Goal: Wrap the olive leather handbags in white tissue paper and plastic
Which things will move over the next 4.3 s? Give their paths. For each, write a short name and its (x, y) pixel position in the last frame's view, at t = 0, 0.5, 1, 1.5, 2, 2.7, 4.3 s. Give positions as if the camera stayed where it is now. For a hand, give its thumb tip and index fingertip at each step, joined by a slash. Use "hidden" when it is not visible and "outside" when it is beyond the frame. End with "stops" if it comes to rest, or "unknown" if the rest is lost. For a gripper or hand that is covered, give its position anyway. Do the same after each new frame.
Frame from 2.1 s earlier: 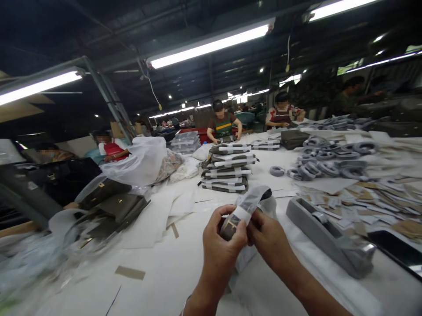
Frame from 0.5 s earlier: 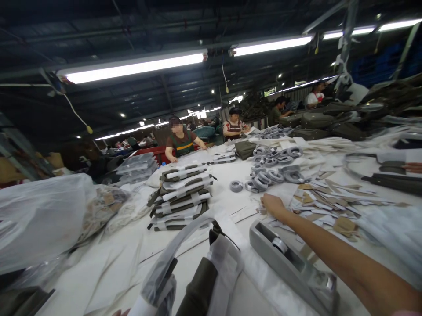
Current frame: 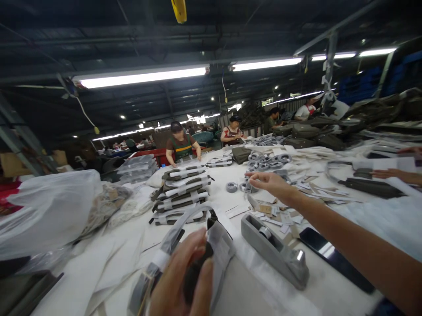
olive handbag wrapped in tissue with coiled strap: hidden (181, 311) (181, 311) (181, 311) (170, 302) (163, 310) (181, 311)
brown hang tag with string: (264, 208) (264, 315) (258, 305) outside outside outside hidden
right hand: (248, 181)/(249, 185) (268, 255)/(247, 223) (250, 307)/(237, 272) (211, 314)/(206, 310) (154, 315)/outside outside outside/(139, 288)

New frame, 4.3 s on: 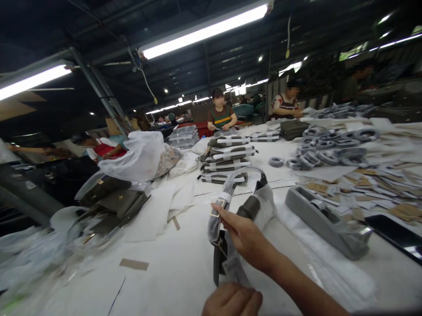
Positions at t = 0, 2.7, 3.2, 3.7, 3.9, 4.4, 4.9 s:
olive leather handbag with gold clasp: (120, 207) hidden (124, 193) (219, 226) (248, 249) (239, 246) (236, 246)

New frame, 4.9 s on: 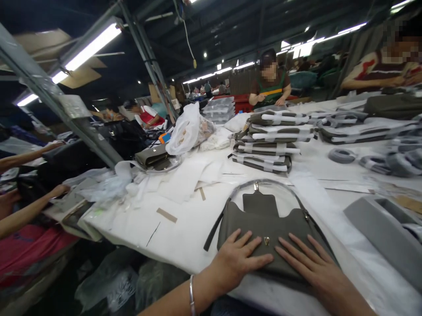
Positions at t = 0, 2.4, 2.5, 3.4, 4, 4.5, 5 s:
olive leather handbag with gold clasp: (270, 241) hidden hidden (276, 250) (262, 241) (264, 244) (264, 244)
white tissue paper sheet: (187, 178) (169, 175) (170, 176) (262, 196) (261, 224) (266, 234) (273, 236)
right hand: (305, 266)/(277, 250) (193, 165)/(186, 163) (205, 165)/(197, 163) (327, 233)/(304, 209) (269, 252)/(254, 239) (267, 265)/(246, 245) (266, 268)/(245, 248)

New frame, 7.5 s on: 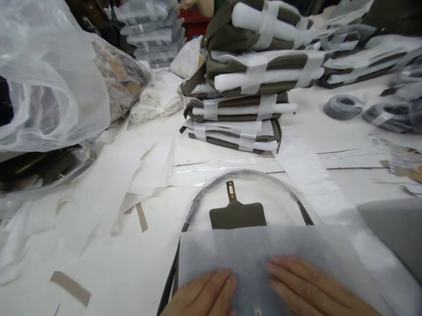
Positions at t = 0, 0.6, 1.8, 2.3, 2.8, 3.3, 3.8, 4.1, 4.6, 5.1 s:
olive leather handbag with gold clasp: (251, 276) (252, 294) (253, 295) (254, 301) outside outside outside (249, 309) outside (249, 307)
white tissue paper sheet: (257, 268) (253, 296) (257, 303) outside outside outside stops
left hand: (228, 306)/(234, 277) (240, 293)/(224, 254) (233, 276)/(221, 251) outside/(265, 313) outside outside outside outside outside outside
right hand: (296, 313)/(267, 289) (275, 286)/(272, 264) (264, 252)/(273, 259) (266, 255)/(274, 257) (234, 222)/(225, 208) outside outside outside outside outside/(238, 310)

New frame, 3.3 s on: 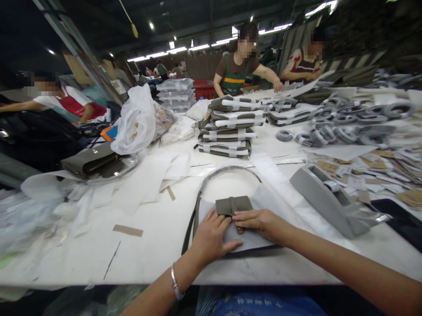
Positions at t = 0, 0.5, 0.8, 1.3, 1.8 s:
left hand: (242, 244)/(235, 220) (242, 251)/(250, 237) (239, 254)/(249, 238) (244, 261)/(248, 240) (244, 253)/(247, 234)
right hand: (245, 227)/(233, 227) (238, 226)/(236, 228) (238, 228)/(238, 229) (238, 227)/(238, 229) (240, 229)/(229, 212)

